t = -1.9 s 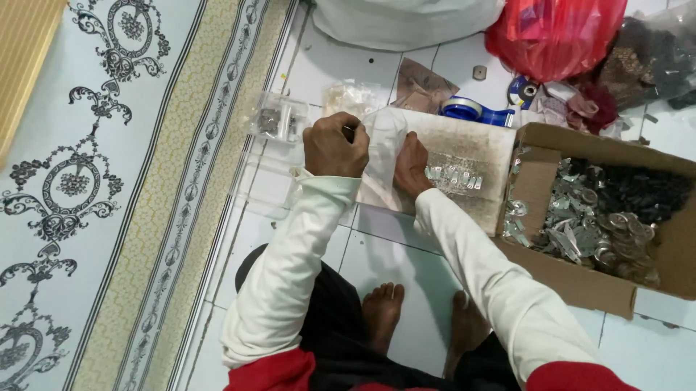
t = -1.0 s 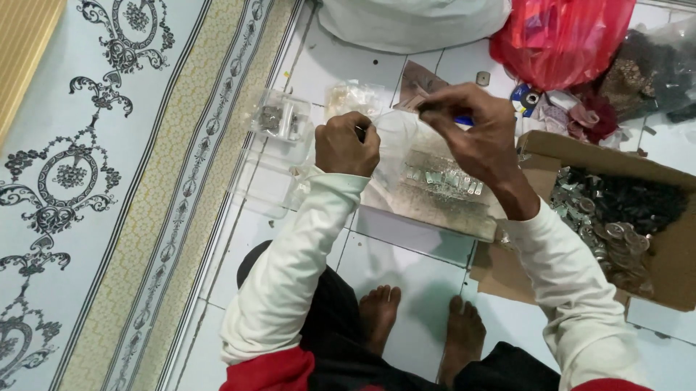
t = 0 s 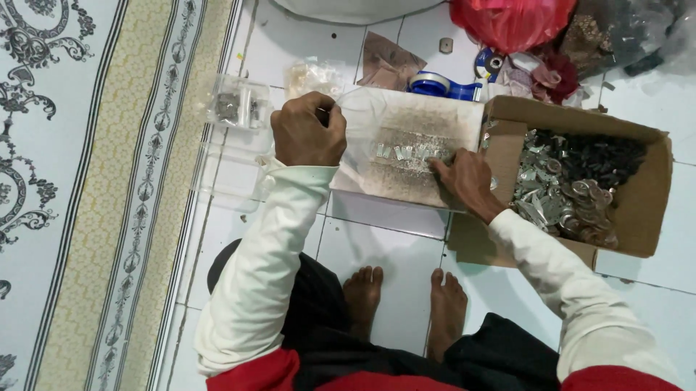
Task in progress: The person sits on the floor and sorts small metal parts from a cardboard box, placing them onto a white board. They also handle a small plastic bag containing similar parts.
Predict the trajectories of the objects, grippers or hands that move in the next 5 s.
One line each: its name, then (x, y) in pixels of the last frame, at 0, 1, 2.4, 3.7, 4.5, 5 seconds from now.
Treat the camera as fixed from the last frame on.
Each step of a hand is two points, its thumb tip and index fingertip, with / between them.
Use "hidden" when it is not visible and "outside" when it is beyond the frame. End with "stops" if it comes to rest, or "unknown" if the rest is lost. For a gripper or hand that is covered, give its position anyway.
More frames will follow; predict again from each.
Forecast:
small silver metal clips: (439, 159) (440, 158) (383, 108) hidden hidden hidden
right hand: (429, 164)/(452, 167) (434, 163)/(443, 157) (381, 110)/(378, 108) (414, 157)/(428, 148) (415, 155)/(418, 147) (417, 157)/(418, 155)

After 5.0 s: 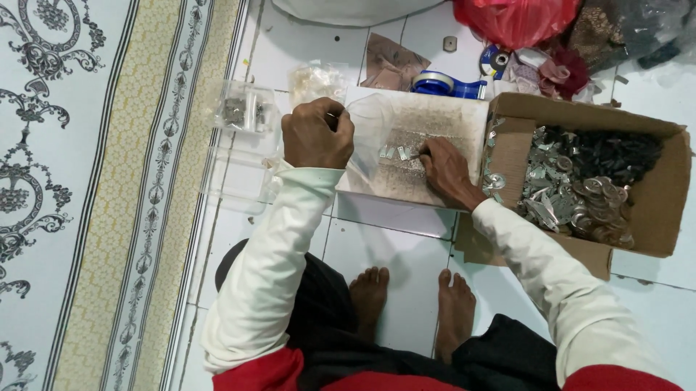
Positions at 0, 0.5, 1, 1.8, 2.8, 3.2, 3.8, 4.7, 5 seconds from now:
small silver metal clips: (420, 153) (404, 107) (398, 105) hidden hidden hidden hidden hidden hidden
small silver metal clips: (403, 153) (403, 153) (403, 153) (407, 150) (406, 155) (402, 123) (405, 88) hidden hidden
right hand: (421, 157)/(422, 155) (406, 109)/(409, 101) (397, 103)/(395, 100) (403, 155)/(410, 145) (402, 162)/(406, 152) (400, 130)/(405, 117) (403, 84)/(404, 85) (381, 151)/(392, 141) (385, 154)/(389, 148)

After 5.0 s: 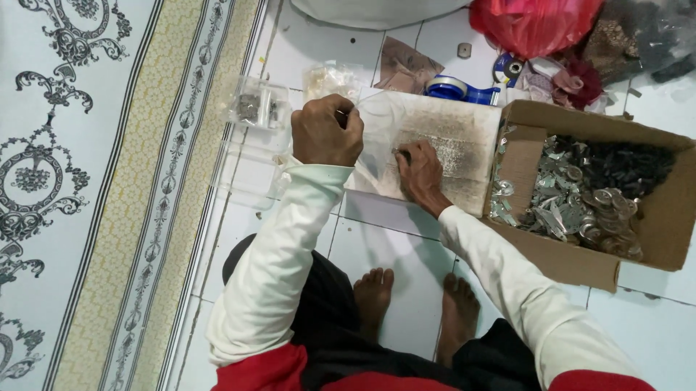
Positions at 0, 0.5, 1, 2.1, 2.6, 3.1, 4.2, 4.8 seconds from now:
small clear plastic bag: (375, 135) (377, 135) (377, 135) (366, 130) (365, 128) (367, 129) (383, 143) (441, 171)
small silver metal clips: (396, 152) (397, 152) (398, 155) (403, 100) hidden hidden hidden hidden
left hand: (350, 112)/(353, 110) (350, 113)/(353, 110) (351, 114)/(354, 110) (338, 108)/(341, 106) (338, 111)/(340, 107) (342, 110)/(344, 106) (368, 112)/(370, 111) (415, 170)/(435, 148)
right hand: (397, 156)/(400, 150) (398, 156)/(399, 151) (398, 160)/(396, 154) (402, 104)/(404, 99) (388, 149)/(387, 145) (383, 147)/(387, 146) (394, 147)/(398, 145) (454, 171)/(456, 164)

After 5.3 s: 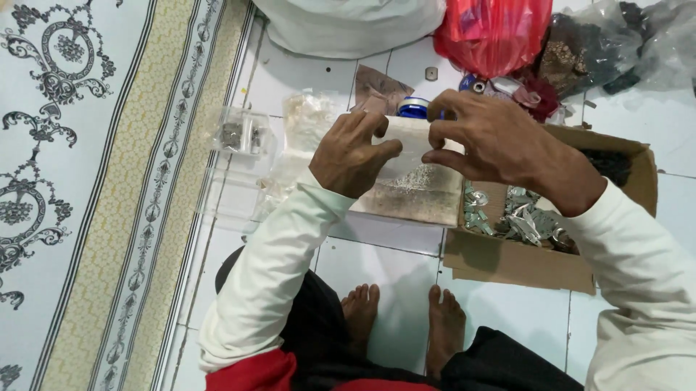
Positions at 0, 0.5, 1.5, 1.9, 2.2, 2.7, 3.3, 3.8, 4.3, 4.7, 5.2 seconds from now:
small clear plastic bag: (408, 157) (420, 162) (407, 168) (399, 170) (398, 169) (403, 165) stops
left hand: (393, 142)/(402, 148) (396, 148)/(386, 146) (390, 222)/(404, 217) (381, 227)/(389, 222) (379, 227)/(387, 223) (385, 221)/(389, 214) (384, 196)/(377, 180) (385, 190)/(372, 176) (386, 189)/(383, 180) (386, 201)/(384, 197) (382, 199)/(379, 198)
right hand: (428, 158)/(443, 150) (442, 141)/(437, 132) (412, 235)/(407, 218) (398, 183)/(388, 162) (393, 182)/(381, 158) (408, 224)/(400, 204) (416, 197)/(416, 175) (414, 190)/(424, 166) (413, 189)/(414, 168) (410, 204)/(408, 193) (413, 198)/(414, 197)

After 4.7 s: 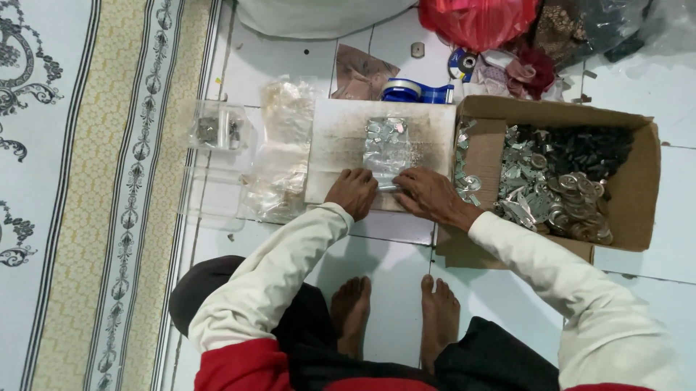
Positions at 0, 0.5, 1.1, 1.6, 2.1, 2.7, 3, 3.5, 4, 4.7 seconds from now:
left hand: (374, 191)/(372, 187) (369, 189)/(366, 188) (371, 179)/(364, 179) (375, 185)/(372, 182) (379, 183)/(373, 179) (370, 169)/(368, 160) (372, 170)/(374, 169) (379, 177)/(373, 172) (375, 171)/(373, 166) (368, 156)/(365, 150)
right hand: (397, 195)/(395, 183) (400, 188)/(402, 186) (403, 179)/(402, 172) (395, 190)/(399, 180) (394, 184)/(399, 179) (398, 171)/(400, 169) (398, 170)/(398, 168) (395, 179)/(401, 173) (395, 175)/(399, 165) (399, 159)/(400, 156)

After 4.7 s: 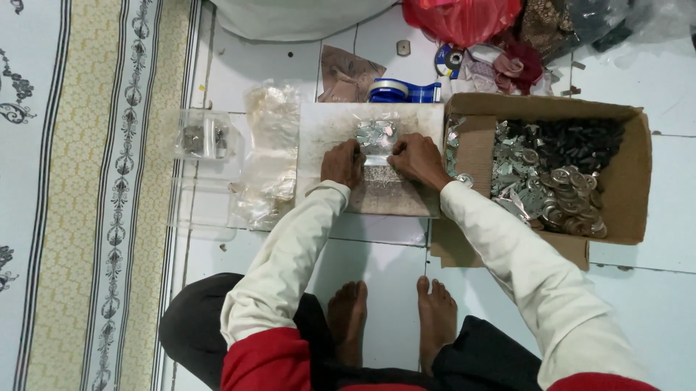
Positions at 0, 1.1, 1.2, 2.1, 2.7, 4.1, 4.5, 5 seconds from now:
strip of clear tape: hidden hidden hidden hidden hidden (446, 84) (381, 115) (362, 137)
left hand: (360, 157)/(357, 151) (382, 180)/(381, 158) (382, 179)/(381, 158) (380, 179)/(380, 158) (381, 180)/(381, 159) (384, 178)/(383, 157) stops
right hand: (391, 160)/(392, 156) (430, 85)/(425, 85) (424, 86)/(420, 87) (425, 97)/(432, 98) (429, 96)/(444, 88) (460, 75)/(461, 68) (391, 131)/(374, 114) (378, 156)/(355, 129)

